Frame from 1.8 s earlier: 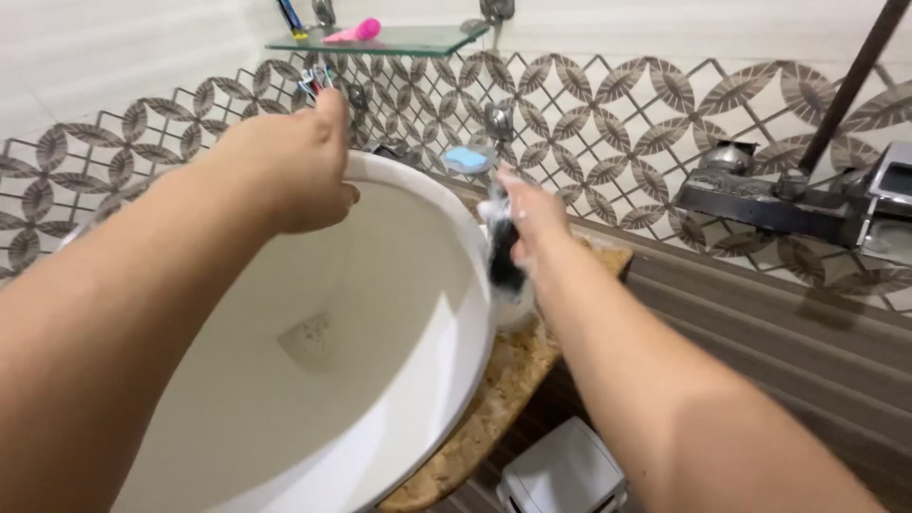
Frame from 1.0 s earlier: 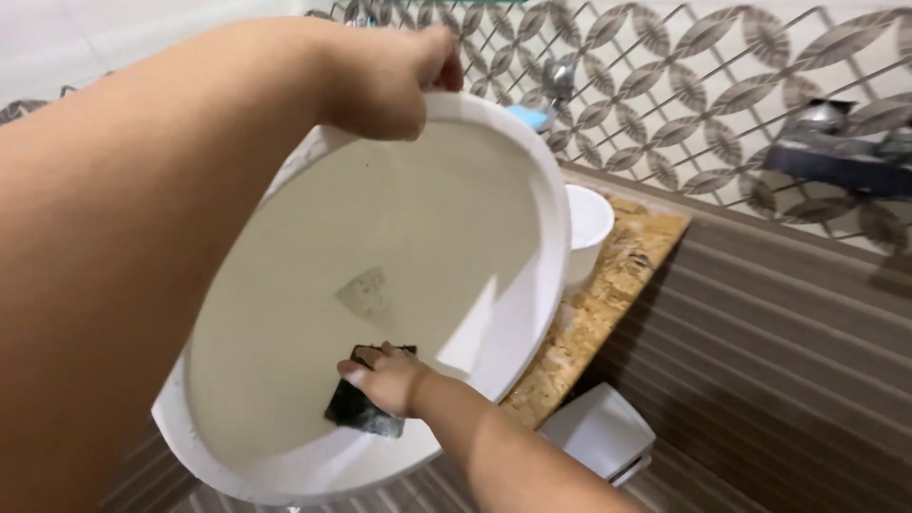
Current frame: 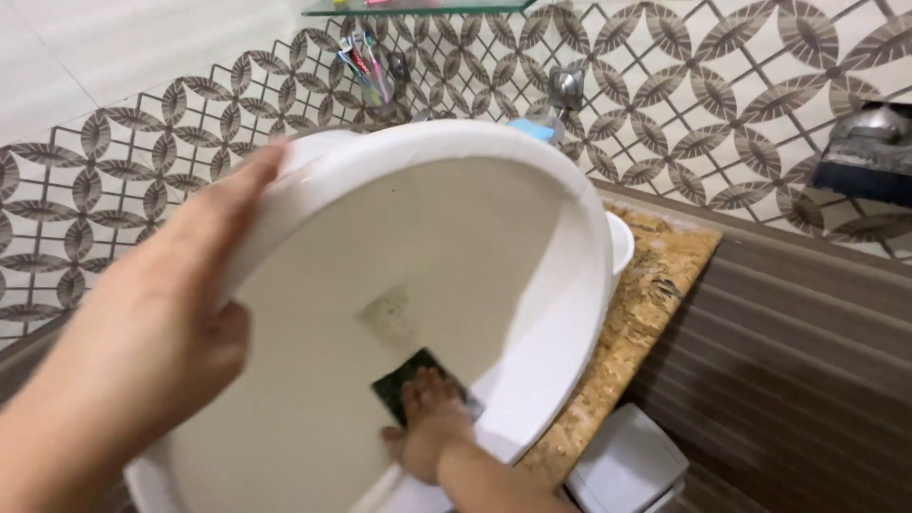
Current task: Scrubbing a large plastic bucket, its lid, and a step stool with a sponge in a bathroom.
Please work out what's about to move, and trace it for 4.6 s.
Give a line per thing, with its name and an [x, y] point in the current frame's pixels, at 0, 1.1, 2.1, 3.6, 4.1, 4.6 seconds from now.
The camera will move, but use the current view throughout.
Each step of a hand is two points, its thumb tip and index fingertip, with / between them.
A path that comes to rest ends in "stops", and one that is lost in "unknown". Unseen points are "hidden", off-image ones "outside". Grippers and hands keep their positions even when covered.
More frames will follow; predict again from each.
large white plastic bucket: [378, 313] [360, 247] [362, 317] [351, 339] [347, 334] [341, 336]
dark green scouring sponge: [420, 388] hidden [337, 396] [441, 381] [379, 396] [316, 411]
left hand: [215, 299]/[275, 150] [263, 291]/[311, 154] [248, 229]/[345, 115] [241, 250]/[325, 132] [242, 249]/[330, 124] [242, 253]/[330, 131]
right hand: [380, 427]/[404, 379] [326, 353]/[334, 314] [301, 424]/[320, 393] [385, 426]/[399, 385] unknown

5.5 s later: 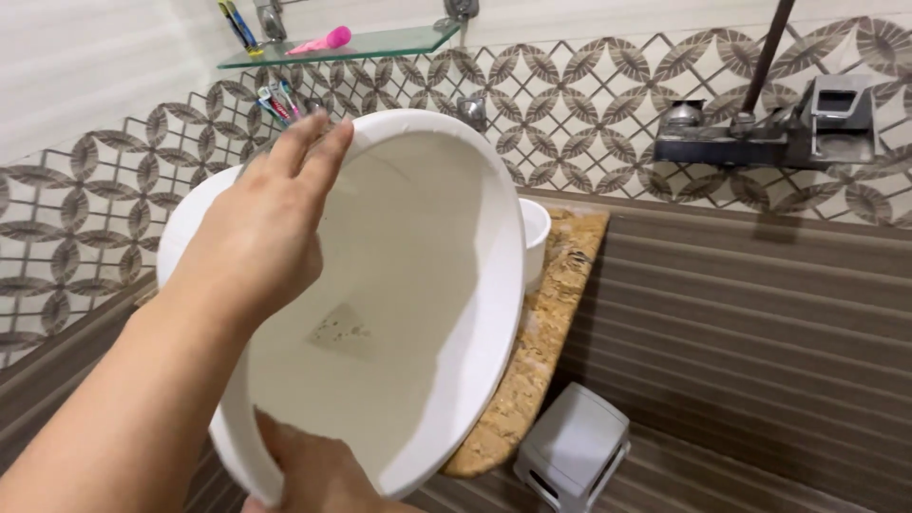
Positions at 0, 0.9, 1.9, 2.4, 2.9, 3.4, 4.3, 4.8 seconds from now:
large white plastic bucket: [359, 299] [335, 289] [387, 251] [399, 265] [386, 276] [305, 309] [297, 315] [316, 317]
dark green scouring sponge: hidden [277, 225] [270, 372] [317, 392] [413, 353] [412, 333] [293, 367] [377, 332]
left hand: [292, 225]/[341, 129] [262, 281]/[237, 155] [327, 240]/[350, 134] [322, 212]/[370, 126] [334, 248]/[373, 188] [390, 486]/[376, 412] [397, 473]/[398, 445] [438, 446]/[384, 389]
right hand: [252, 493]/[238, 395] [280, 149]/[256, 159] [269, 395]/[252, 372] [279, 429]/[275, 430] [391, 415]/[400, 375] [400, 390]/[405, 355] [297, 392]/[285, 367] [380, 366]/[369, 342]

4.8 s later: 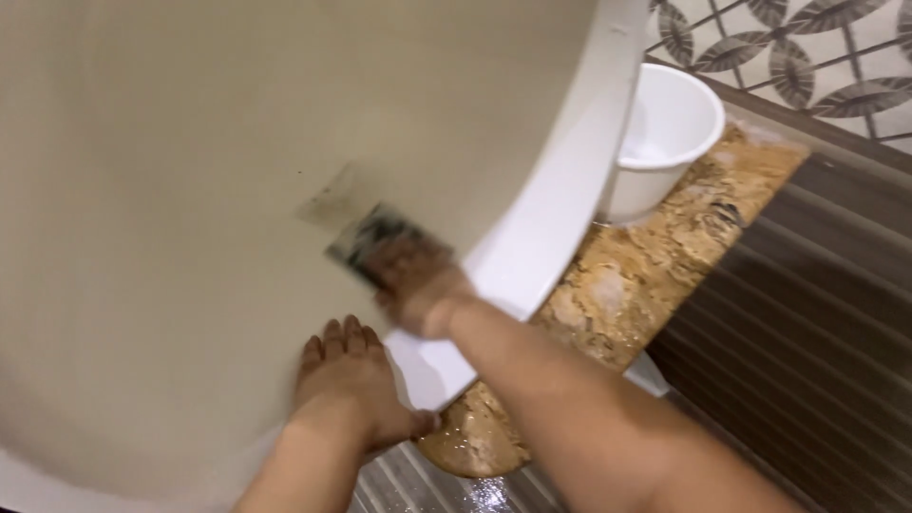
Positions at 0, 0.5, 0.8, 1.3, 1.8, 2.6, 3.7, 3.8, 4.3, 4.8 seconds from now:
large white plastic bucket: [285, 214] [284, 177] [318, 146] [279, 149] [254, 118] [277, 129] [278, 101] [260, 99] [304, 160] [308, 195]
dark green scouring sponge: [382, 245] [384, 295] [331, 324] [276, 328] [191, 334] [223, 276] [290, 239] [338, 180] [353, 222] [358, 240]
left hand: [425, 435]/[372, 331] [355, 410]/[349, 374] [269, 429]/[260, 424] [85, 324]/[145, 246] [97, 225]/outside [57, 119]/outside [66, 196]/[26, 47] [42, 203]/outside [342, 356]/[305, 252] [397, 351]/[336, 296]
right hand: [376, 294]/[370, 255] [370, 347]/[373, 299] [306, 374]/[317, 330] [158, 496]/[200, 355] [129, 353]/[145, 308] [205, 311]/[219, 281] [284, 276]/[271, 230] [329, 252]/[328, 209] [320, 276]/[343, 236] [359, 280]/[361, 255]

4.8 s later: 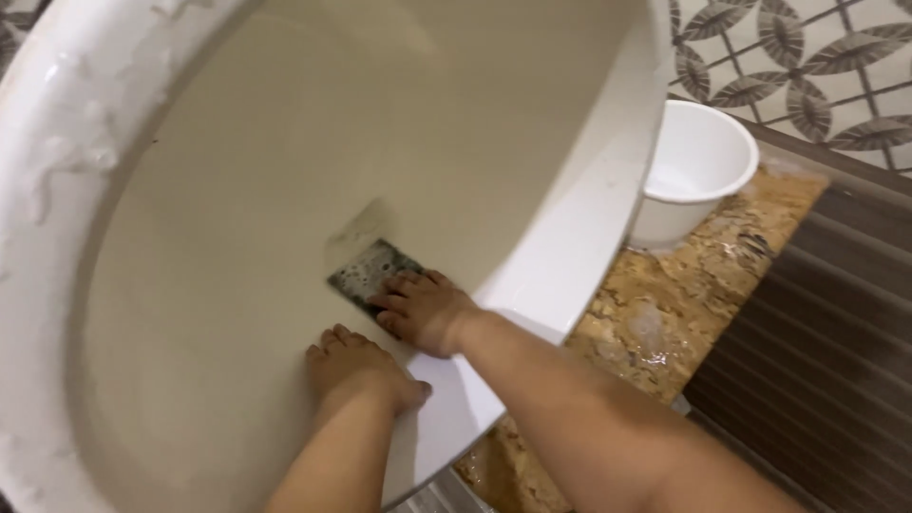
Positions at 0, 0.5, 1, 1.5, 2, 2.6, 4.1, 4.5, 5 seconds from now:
large white plastic bucket: [328, 235] [321, 192] [321, 211] [305, 218] [333, 226] [295, 202] [275, 281] [468, 239] [653, 186]
dark green scouring sponge: [378, 278] [332, 264] [392, 257] [437, 313] [454, 351] hidden outside [853, 136] [706, 173]
left hand: [423, 392]/[356, 335] [415, 379]/[386, 341] [454, 401]/[389, 320] [431, 409]/[380, 340] [443, 457]/[420, 428] [209, 436]/[154, 450] [724, 124]/outside [775, 184]/[619, 139] [827, 145]/[651, 136]
right hand: [382, 319]/[379, 292] [329, 316]/[328, 286] [405, 307]/[395, 280] [434, 400]/[437, 342] [453, 494]/[445, 396] [248, 498]/[257, 494] unknown

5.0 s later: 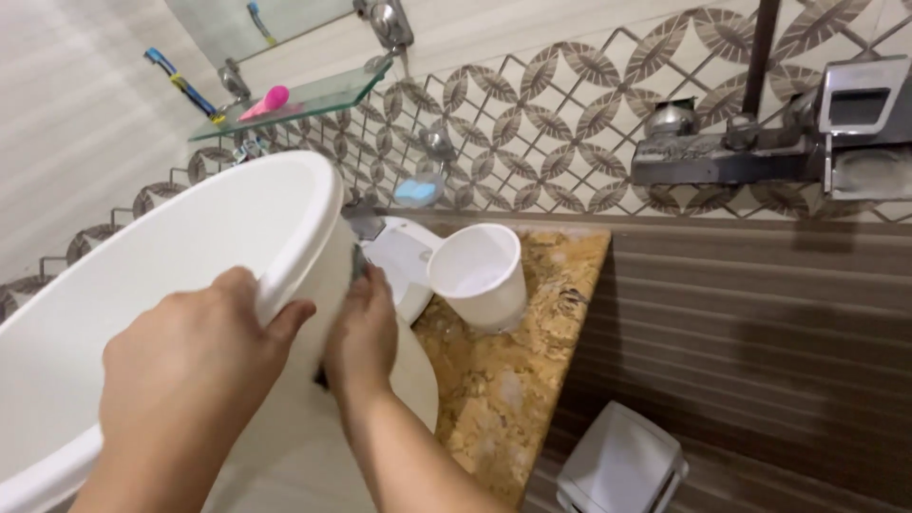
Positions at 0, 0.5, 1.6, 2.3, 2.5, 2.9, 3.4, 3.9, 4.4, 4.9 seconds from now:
large white plastic bucket: [221, 349] [255, 334] [232, 347] [204, 360] [220, 354] [223, 346] [230, 347] [207, 345] [231, 350] [229, 355]
dark green scouring sponge: [346, 306] [373, 348] [394, 409] [340, 328] [352, 353] [323, 372] [340, 309] [326, 294] [370, 363] [367, 390]
left hand: [305, 309]/[241, 327] [287, 304]/[214, 337] [209, 389]/[172, 405] [337, 282]/[267, 287] [290, 332]/[213, 332] [303, 337]/[212, 351] [294, 344]/[201, 357] [274, 359]/[220, 340] [263, 348]/[202, 358] [258, 347]/[181, 373]
right hand: [349, 277]/[358, 251] [389, 321]/[386, 305] [405, 396]/[415, 376] [288, 355]/[332, 303] [367, 327]/[379, 310] [298, 382]/[337, 332] [307, 322]/[327, 287] [301, 303]/[348, 271] [375, 340]/[392, 320] [371, 374]/[391, 346]

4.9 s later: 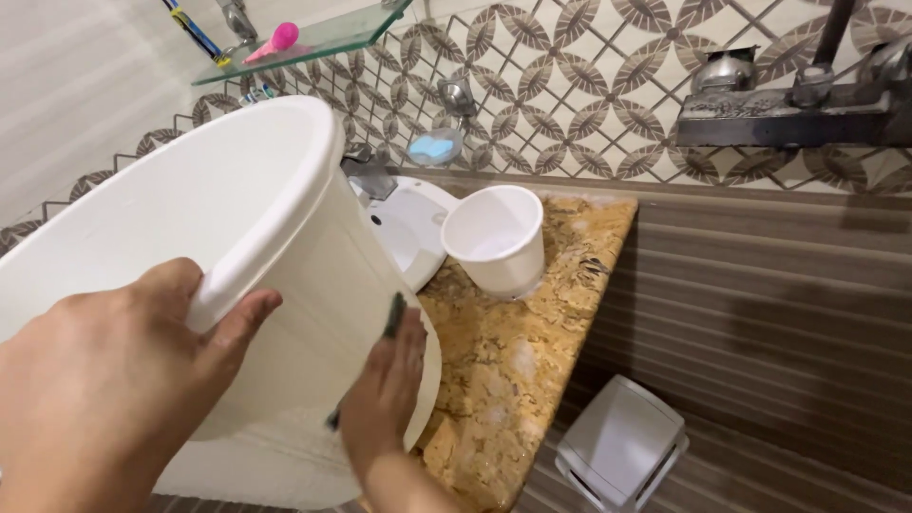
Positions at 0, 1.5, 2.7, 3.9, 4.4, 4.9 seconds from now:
large white plastic bucket: [228, 306] [208, 301] [215, 308] [230, 312] [237, 310] [213, 316]
dark green scouring sponge: [376, 349] [337, 325] [370, 391] [337, 295] [369, 346] [342, 361]
left hand: [259, 300]/[177, 324] [275, 271]/[207, 269] [250, 291]/[173, 312] [290, 286]/[200, 292] [284, 301]/[188, 313] [212, 358]/[137, 359]
right hand: [380, 333]/[401, 305] [340, 308]/[371, 282] [369, 375]/[394, 338] [345, 276]/[358, 254] [372, 329]/[389, 310] [349, 345]/[370, 308]

